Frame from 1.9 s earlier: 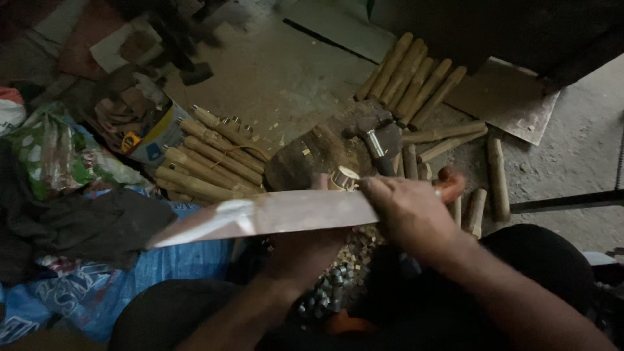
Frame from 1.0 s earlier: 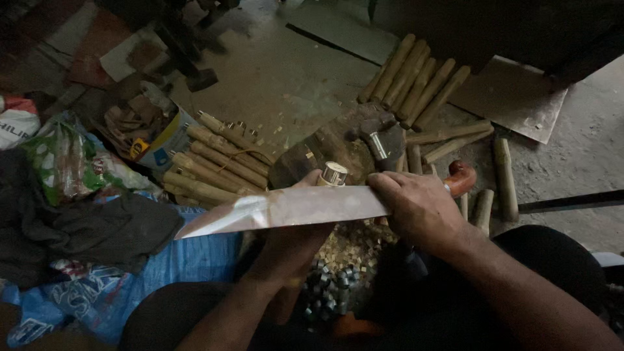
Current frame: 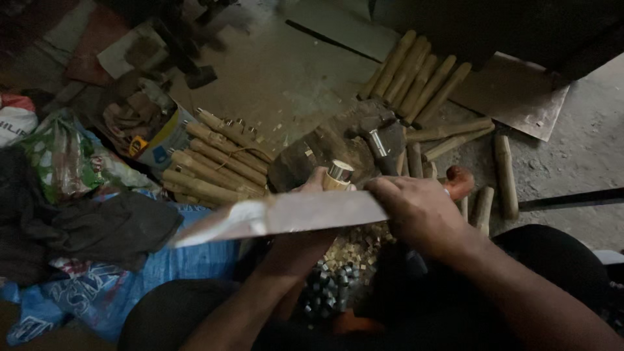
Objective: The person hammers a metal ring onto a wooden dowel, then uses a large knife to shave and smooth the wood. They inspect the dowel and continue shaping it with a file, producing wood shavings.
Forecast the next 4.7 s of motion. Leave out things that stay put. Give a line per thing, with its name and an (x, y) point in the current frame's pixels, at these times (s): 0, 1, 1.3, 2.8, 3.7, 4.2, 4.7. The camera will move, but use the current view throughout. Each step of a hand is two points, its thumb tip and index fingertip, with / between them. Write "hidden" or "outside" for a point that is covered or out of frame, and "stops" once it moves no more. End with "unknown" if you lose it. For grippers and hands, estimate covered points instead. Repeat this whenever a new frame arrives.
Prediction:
large knife with orange handle: (322, 211) (300, 201) (327, 155) hidden (348, 248) (353, 247) (353, 247)
wooden dowel with metal collar: (332, 186) (336, 185) (333, 200) (280, 217) (191, 165) (259, 161) (276, 133)
left hand: (355, 205)/(342, 201) (355, 205)/(339, 191) (360, 195)/(336, 185) (241, 158)/(273, 130) (162, 142)/(142, 109) (228, 142)/(202, 119) (291, 165)/(281, 129)
right hand: (380, 196)/(363, 182) (369, 201)/(355, 181) (384, 180)/(376, 172) (351, 251)/(348, 241) (348, 250)/(340, 245) (314, 213)/(316, 179) (319, 206)/(315, 177)

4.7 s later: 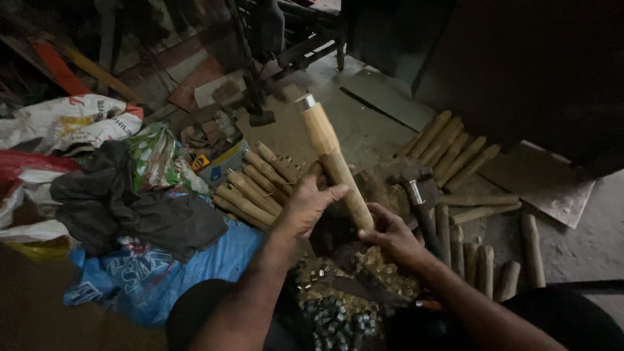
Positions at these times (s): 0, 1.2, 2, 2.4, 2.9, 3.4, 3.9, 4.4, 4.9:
wooden dowel with metal collar: (335, 164) (378, 187) (388, 198) (363, 182) (308, 166) (301, 155) (268, 172) (265, 182) (261, 182)
left hand: (347, 187)/(343, 160) (375, 221)/(370, 186) (358, 224)/(364, 196) (360, 209)/(350, 185) (312, 163)/(304, 165) (308, 150)/(307, 153) (289, 182)/(267, 182) (283, 191)/(268, 194) (291, 193)/(285, 193)
right hand: (359, 233)/(358, 209) (400, 193)/(409, 178) (438, 172)/(427, 188) (395, 207)/(394, 195) (357, 217)/(357, 196) (349, 215)/(349, 198) (353, 212)/(354, 197) stops

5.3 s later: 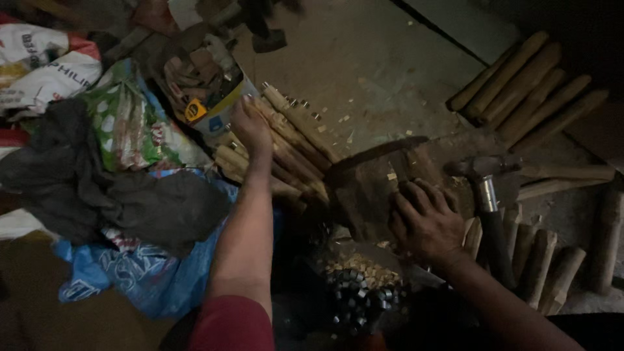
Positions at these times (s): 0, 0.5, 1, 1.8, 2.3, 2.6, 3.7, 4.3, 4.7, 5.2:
orange cord with metal rings: hidden hidden hidden (332, 228) (359, 219) (293, 221) (362, 224) (368, 199) (341, 196) (306, 192)
small metal ring: hidden hidden hidden hidden outside outside (398, 321) hidden hidden hidden
left hand: (246, 100)/(250, 102) (329, 187)/(329, 185) (295, 173)/(302, 163) (341, 276)/(320, 278) unknown
right hand: (394, 212)/(396, 193) (398, 217)/(398, 197) (395, 216)/(397, 198) (406, 221)/(396, 202) (378, 289)/(370, 275) (372, 305)/(352, 281) (381, 310)/(366, 277) (606, 238)/(590, 241) (525, 223)/(517, 199) (433, 284)/(433, 253)

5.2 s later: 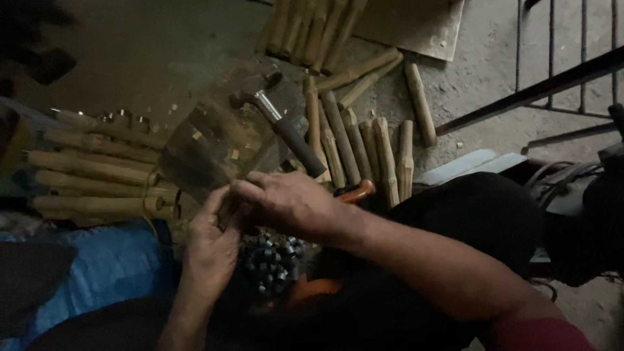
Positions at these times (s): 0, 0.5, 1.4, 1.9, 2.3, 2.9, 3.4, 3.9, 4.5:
grayish carved wooden dowel: (356, 143) (356, 143) (362, 118) (344, 124) (288, 307) (254, 276) (247, 245) (233, 249) (227, 232)
small metal ring: hidden (219, 182) (216, 184) (236, 199) hidden hidden hidden hidden hidden
left hand: (245, 205)/(248, 184) (213, 178)/(224, 177) (210, 183)/(221, 182) (228, 200)/(244, 186) (262, 201)/(249, 177) (271, 236)/(285, 188) (296, 226)/(271, 174) (277, 230)/(271, 178) (276, 218)/(248, 173)
right hand: (252, 218)/(235, 190) (379, 83)/(378, 88) (361, 93)/(367, 73) (371, 37)/outside (352, 104)/(315, 38) (303, 145)/(269, 69) (273, 168)/(272, 75) (261, 197)/(247, 109) (250, 212)/(242, 129)

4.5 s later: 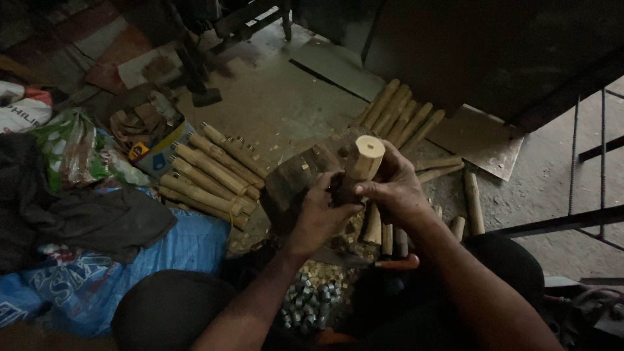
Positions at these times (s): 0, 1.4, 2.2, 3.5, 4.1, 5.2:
grayish carved wooden dowel: (355, 185) (351, 200) (287, 172) (311, 199) (328, 212) (290, 156)
small metal ring: hidden hidden (288, 151) hidden (346, 183) hidden
left hand: (361, 209)/(350, 175) (361, 206)/(356, 184) (276, 148)/(281, 149) (309, 161)/(317, 158) (343, 192)/(346, 184) (294, 147)/(264, 125)
right hand: (356, 191)/(360, 144) (352, 186)/(361, 144) (353, 189)/(334, 205) (342, 189)/(339, 159) (343, 196)/(342, 173) (337, 241)/(335, 234)

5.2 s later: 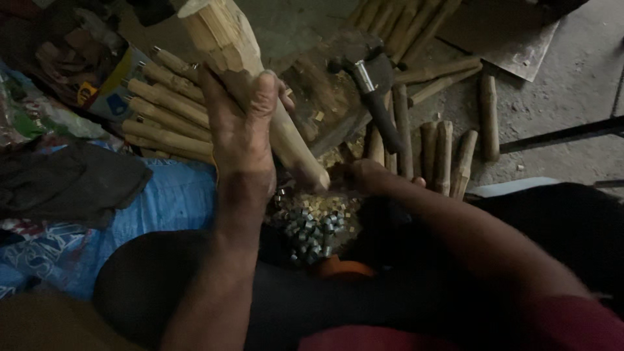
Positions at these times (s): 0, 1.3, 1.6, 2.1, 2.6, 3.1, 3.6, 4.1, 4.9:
grayish carved wooden dowel: (263, 102) (310, 87) (306, 89) (307, 102) (348, 168) (382, 205) (294, 140) (305, 138) (281, 142)
tan carved wooden dowel: (429, 154) (433, 155) (428, 162) (432, 138) (454, 128) (402, 167) (288, 91) (313, 74) (298, 106)
left hand: (268, 86)/(221, 47) (329, 78)/(313, 62) (324, 80)/(309, 67) (320, 85)/(313, 85) (367, 140)/(367, 117) (392, 186)/(409, 155) (307, 109)/(320, 81) (279, 97)/(311, 44) (248, 104)/(266, 26)
right hand: (338, 183)/(336, 175) (444, 117)/(447, 100) (433, 126)/(432, 111) (447, 100)/(445, 81) (492, 44)/(491, 15) (411, 88)/(405, 58) (367, 142)/(360, 122) (368, 143)/(351, 132) (360, 177)/(343, 149)

